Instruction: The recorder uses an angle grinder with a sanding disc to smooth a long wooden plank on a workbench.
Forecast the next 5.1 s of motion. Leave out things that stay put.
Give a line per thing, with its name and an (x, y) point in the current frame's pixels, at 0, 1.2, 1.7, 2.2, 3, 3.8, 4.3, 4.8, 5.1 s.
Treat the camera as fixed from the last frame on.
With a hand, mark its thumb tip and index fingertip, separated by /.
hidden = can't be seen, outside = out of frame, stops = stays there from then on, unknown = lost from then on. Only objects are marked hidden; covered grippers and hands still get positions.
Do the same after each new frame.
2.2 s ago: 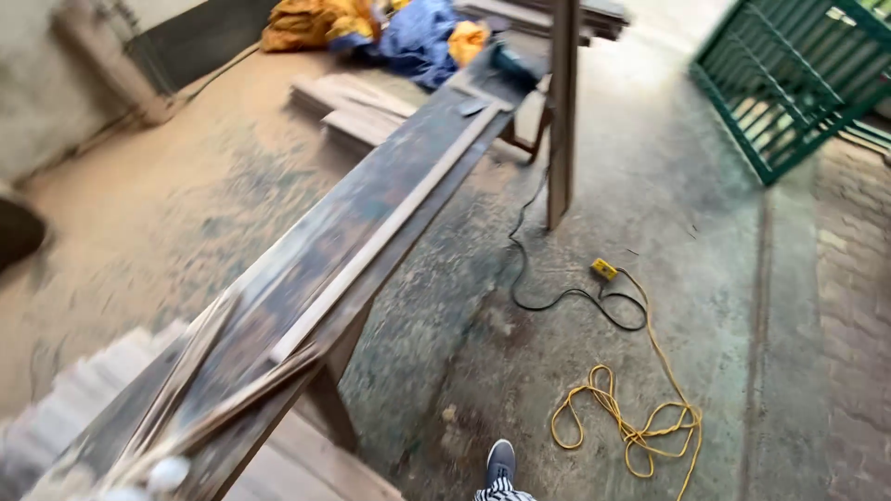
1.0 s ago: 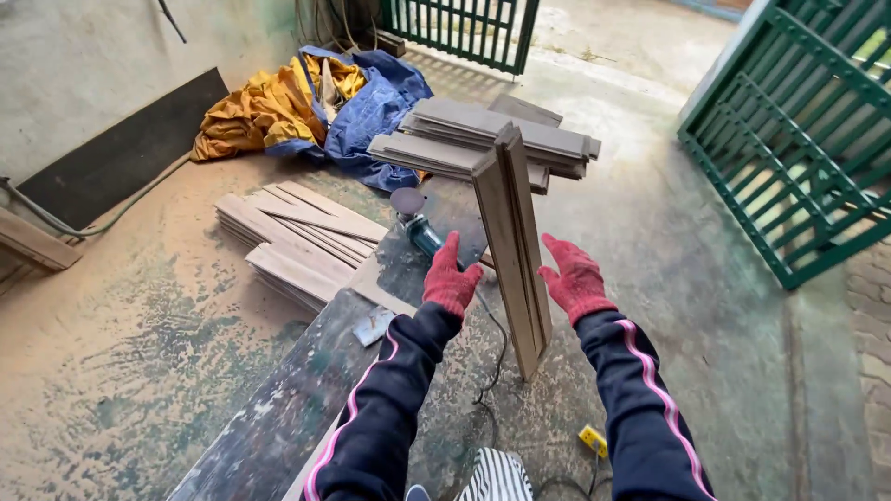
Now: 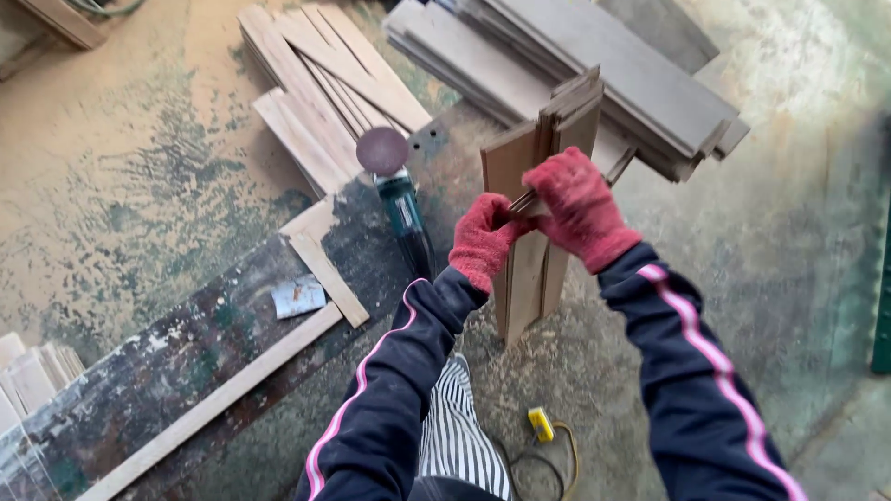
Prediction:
long wooden plank: (526, 264) outside (279, 391) outside (183, 479) (164, 492) outside outside outside
small flat metal scraper: (298, 296) (298, 296) hidden hidden (377, 259) (368, 278) (286, 275) stops
left hand: (529, 220)/(509, 212) outside outside (229, 470)/(174, 395) (264, 441)/(242, 373) (328, 333)/(326, 324) (321, 384)/(310, 388) (173, 402)/(134, 404) (130, 439)/(83, 451)

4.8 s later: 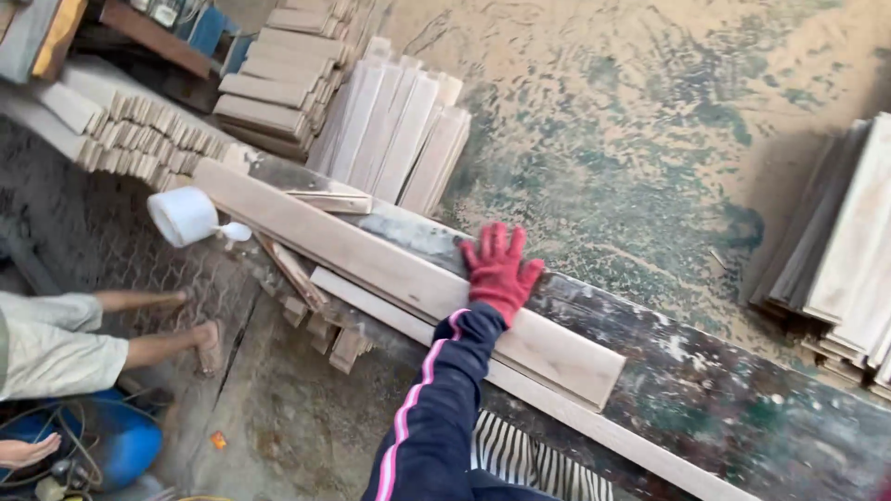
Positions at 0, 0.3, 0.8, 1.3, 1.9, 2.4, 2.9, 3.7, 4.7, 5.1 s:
long wooden plank: (404, 278) (396, 290) (467, 294) (477, 305) (528, 339) (524, 318) (525, 287) (507, 311) stops
teal angle grinder with sanding disc: outside outside outside outside outside outside outside outside (404, 462) (442, 488)
left hand: (539, 265)/(515, 230) (510, 272)/(486, 245) (437, 278)/(399, 271) (530, 327)/(525, 291) (524, 313)/(510, 288) (513, 302)/(508, 279) (762, 366)/(773, 346) outside (456, 437)/(484, 417) (469, 491)/(527, 456)

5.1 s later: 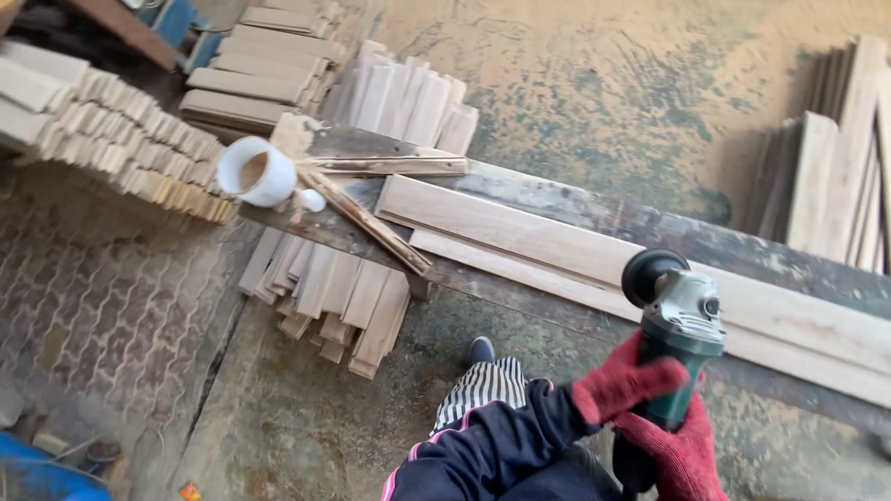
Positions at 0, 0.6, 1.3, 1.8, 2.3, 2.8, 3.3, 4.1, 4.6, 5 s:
teal angle grinder with sanding disc: (668, 362) (545, 281) (580, 276) (581, 272) (536, 248) (455, 222) (361, 205) (405, 210) (553, 254) (555, 261)
left hand: (670, 371)/(689, 341) (571, 340)/(568, 315) (598, 331)/(592, 310) (600, 327)/(594, 305) (567, 301)/(562, 283) (503, 272)/(500, 258) (438, 244)/(430, 236) (470, 258)/(461, 249) (579, 307)/(574, 291) (577, 312)/(574, 298)
right hand: (626, 425)/(650, 393) (530, 367)/(550, 345) (557, 345)/(572, 331) (560, 342)/(572, 331) (532, 325)/(542, 313) (469, 298)/(482, 285) (378, 270)/(392, 252) (411, 280)/(430, 264) (540, 330)/(551, 317) (540, 336)/(552, 323)

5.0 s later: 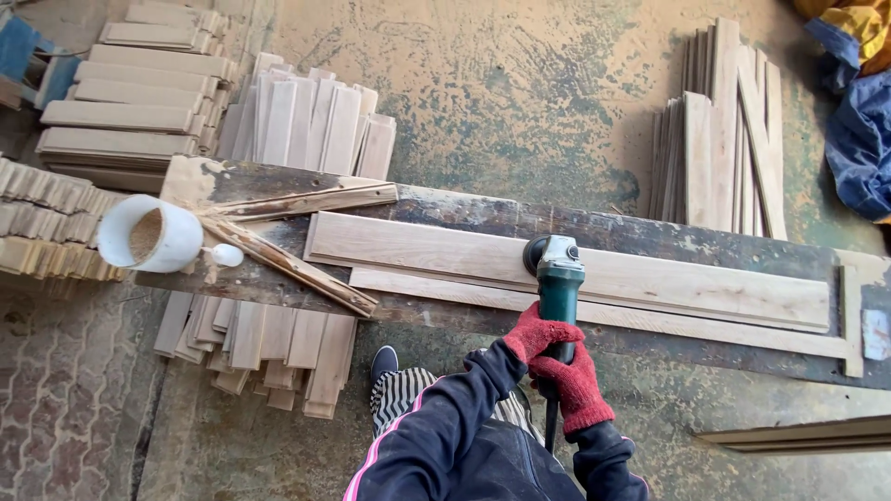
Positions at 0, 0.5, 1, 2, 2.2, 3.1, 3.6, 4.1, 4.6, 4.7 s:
teal angle grinder with sanding disc: (558, 295) (448, 278) (357, 276) (480, 285) (486, 285) (530, 303) (426, 284) (405, 279) (424, 281) (401, 278)
left hand: (574, 335)/(565, 317) (464, 319)/(463, 303) (391, 303)/(384, 291) (510, 322)/(495, 304) (505, 320)/(492, 303) (540, 343)/(534, 329) (456, 314)/(444, 301) (438, 307)/(426, 297) (444, 317)/(439, 304) (426, 308)/(420, 297)
right hand: (540, 364)/(547, 346) (430, 352)/(443, 333) (328, 348)/(351, 321) (456, 356)/(479, 341) (456, 352)/(476, 337) (502, 368)/(510, 354) (405, 362)/(426, 344) (386, 356)/(408, 333) (414, 355)/(425, 340) (391, 354)/(406, 337)

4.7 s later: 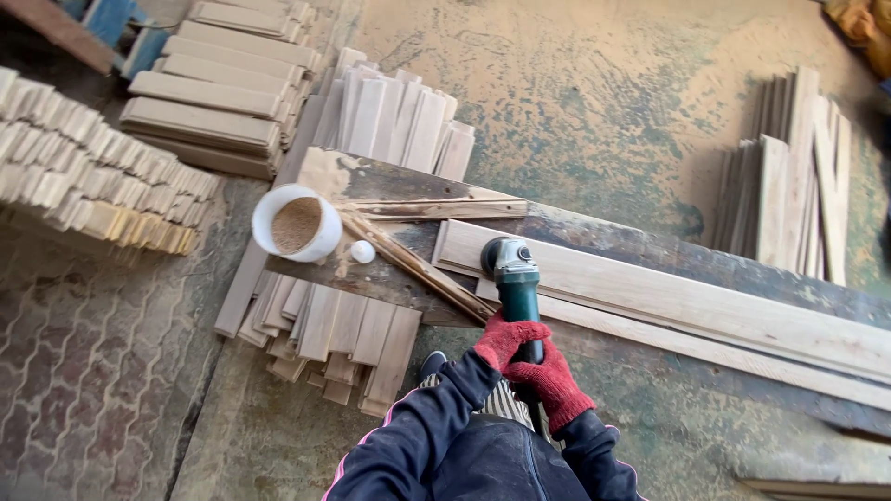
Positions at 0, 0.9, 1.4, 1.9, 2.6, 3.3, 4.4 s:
teal angle grinder with sanding disc: (518, 295) (572, 302) (662, 328) (541, 280) (473, 269) (472, 274) (547, 286)
left hand: (542, 329)/(527, 315) (592, 342)/(580, 329) (680, 371)/(663, 352) (561, 318)/(552, 307) (504, 296)/(486, 288) (504, 298)/(486, 290) (566, 324)/(557, 311)
right hand: (512, 371)/(521, 355) (560, 374)/(562, 360) (634, 393)/(634, 378) (530, 352)/(534, 337) (464, 343)/(479, 326) (472, 345)/(484, 327) (532, 354)/(537, 343)

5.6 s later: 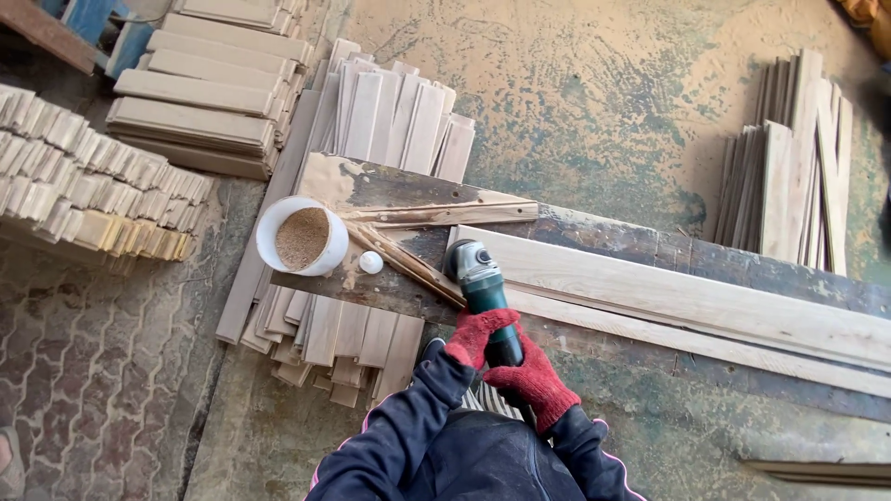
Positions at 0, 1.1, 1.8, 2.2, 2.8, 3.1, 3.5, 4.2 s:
teal angle grinder with sanding disc: (484, 295) (594, 313) (547, 306) (479, 292) (612, 323) (620, 326) (519, 285) (637, 307)
left hand: (520, 318)/(501, 306) (615, 341)/(604, 323) (570, 334)/(559, 318) (513, 306)/(490, 300) (630, 351)/(617, 335) (639, 353)/(624, 335) (544, 304)/(527, 295) (655, 330)/(631, 317)
right hand: (479, 375)/(497, 352) (573, 378)/(578, 367) (532, 377)/(540, 359) (462, 366)/(484, 344) (583, 385)/(586, 377) (589, 384)/(594, 374) (503, 350)/(521, 335) (623, 373)/(635, 360)

